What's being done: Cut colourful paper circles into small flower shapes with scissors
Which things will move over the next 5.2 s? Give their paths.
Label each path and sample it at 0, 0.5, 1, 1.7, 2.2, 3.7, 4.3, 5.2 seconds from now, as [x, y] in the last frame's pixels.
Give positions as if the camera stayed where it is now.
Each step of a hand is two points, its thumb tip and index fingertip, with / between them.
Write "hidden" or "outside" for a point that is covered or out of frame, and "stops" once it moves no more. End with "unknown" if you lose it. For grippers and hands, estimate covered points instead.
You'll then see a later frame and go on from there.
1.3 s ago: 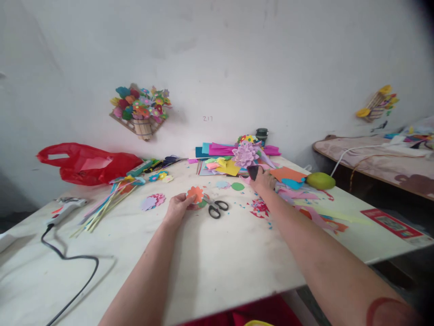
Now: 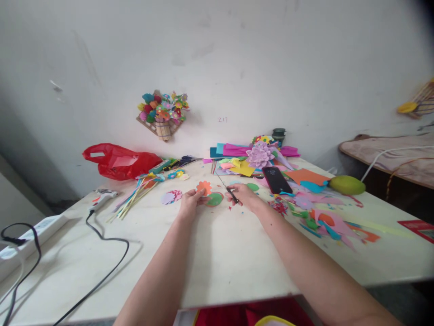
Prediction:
orange paper flower cutout: [204, 188] [205, 190] [207, 190] [207, 191] [207, 191] [209, 192] [210, 189] [213, 192]
black-handled scissors: [229, 191] [224, 195] [225, 198] [226, 199] [226, 200] [226, 198] [226, 196] [223, 196]
left hand: [207, 190]/[203, 193] [207, 191]/[205, 193] [208, 192]/[207, 192] [209, 192]/[208, 193] [209, 193]/[206, 194] [209, 193]/[207, 194] [211, 191]/[209, 191] [214, 193]/[212, 195]
right hand: [226, 194]/[225, 191] [221, 199]/[227, 204] [223, 200]/[226, 205] [221, 200]/[225, 205] [222, 200]/[227, 205] [222, 200]/[226, 204] stops

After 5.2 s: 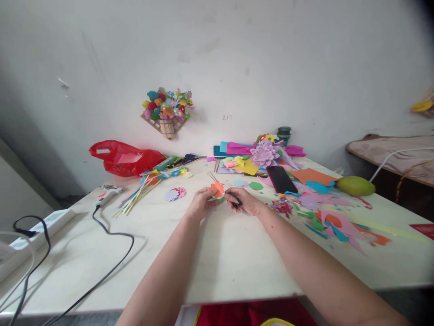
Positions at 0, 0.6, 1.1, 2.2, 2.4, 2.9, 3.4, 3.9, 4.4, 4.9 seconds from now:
orange paper flower cutout: [217, 190] [218, 188] [218, 188] [217, 188] [217, 188] [219, 191] [228, 203] [218, 196] [210, 187] [209, 188]
black-handled scissors: [227, 194] [226, 194] [226, 193] [227, 193] [227, 192] [232, 188] [234, 188] [229, 191] [229, 191] [228, 197]
left hand: [218, 191]/[216, 193] [218, 190]/[216, 193] [218, 190]/[215, 194] [218, 191]/[215, 194] [218, 190]/[214, 194] [219, 192]/[215, 196] [227, 204]/[224, 205] [220, 194]/[218, 196] [212, 186]/[210, 189] [211, 186]/[209, 188]
right hand: [223, 197]/[227, 201] [222, 196]/[225, 199] [222, 196]/[225, 199] [222, 197]/[225, 199] [221, 197]/[225, 199] [226, 191]/[228, 192] [229, 194]/[229, 185] [225, 198]/[225, 189] [225, 194]/[231, 200] [223, 201]/[228, 205]

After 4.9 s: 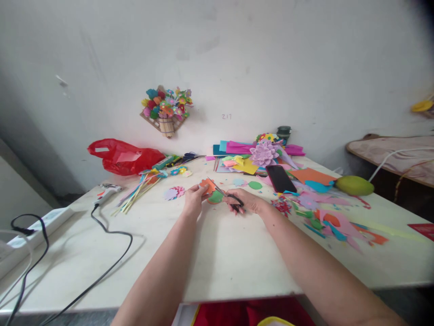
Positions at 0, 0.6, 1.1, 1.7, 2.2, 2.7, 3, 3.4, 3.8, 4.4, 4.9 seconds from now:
orange paper flower cutout: [208, 187] [209, 187] [209, 187] [209, 187] [209, 187] [209, 188] [209, 188] [212, 188] [214, 190] [217, 189] [218, 187]

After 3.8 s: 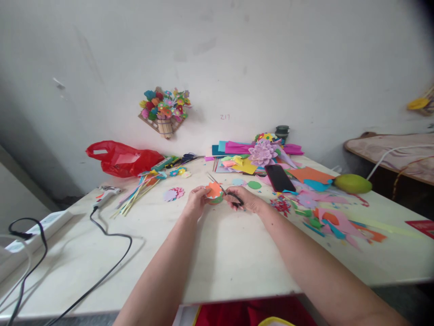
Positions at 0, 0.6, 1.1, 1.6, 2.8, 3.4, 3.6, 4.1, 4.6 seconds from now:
orange paper flower cutout: [214, 190] [216, 189] [217, 188] [218, 190] [219, 194] [221, 195] [217, 192] stops
black-handled scissors: [227, 193] [226, 192] [226, 192] [231, 188] [231, 186] [233, 185] [234, 183] [232, 198] [233, 203]
left hand: [212, 189]/[208, 192] [213, 190]/[209, 193] [214, 189]/[210, 193] [216, 190]/[213, 194] stops
right hand: [223, 198]/[226, 200] [222, 197]/[226, 199] [221, 197]/[225, 198] [222, 192]/[227, 189] [226, 194]/[225, 186] [226, 192]/[227, 184] [226, 188]/[228, 184] [235, 203]/[236, 202] [228, 197]/[224, 192]

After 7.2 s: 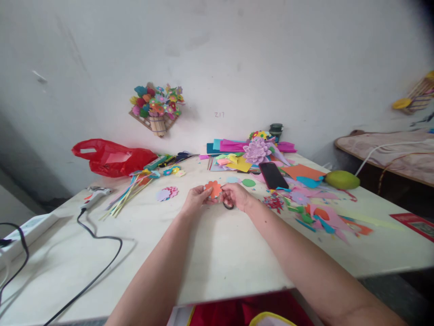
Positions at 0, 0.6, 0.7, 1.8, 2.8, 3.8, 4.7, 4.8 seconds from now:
orange paper flower cutout: [213, 189] [213, 190] [213, 190] [207, 186] [202, 184] [207, 185] stops
black-handled scissors: [227, 201] [227, 201] [227, 201] [226, 197] [231, 184] [226, 192] stops
left hand: [215, 189]/[213, 192] [215, 190]/[213, 191] [215, 190]/[213, 191] [210, 186]/[208, 189] stops
right hand: [222, 188]/[221, 192] [222, 189]/[220, 190] [222, 189]/[220, 190] [230, 196]/[233, 191] [226, 187]/[226, 185] [224, 197]/[229, 199] [222, 196]/[226, 199] [222, 195]/[224, 199]

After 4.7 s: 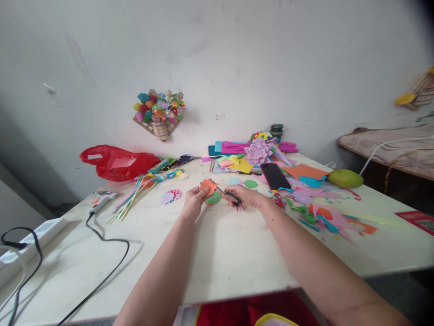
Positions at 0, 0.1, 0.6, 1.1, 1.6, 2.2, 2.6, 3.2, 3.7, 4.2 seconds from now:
orange paper flower cutout: [209, 187] [208, 187] [209, 187] [210, 192] stops
left hand: [211, 188]/[210, 189] [210, 188]/[210, 189] [210, 188]/[210, 189] [211, 194]/[211, 195] stops
right hand: [224, 197]/[228, 201] [224, 196]/[227, 200] [224, 192]/[227, 198] [230, 199]/[233, 203] stops

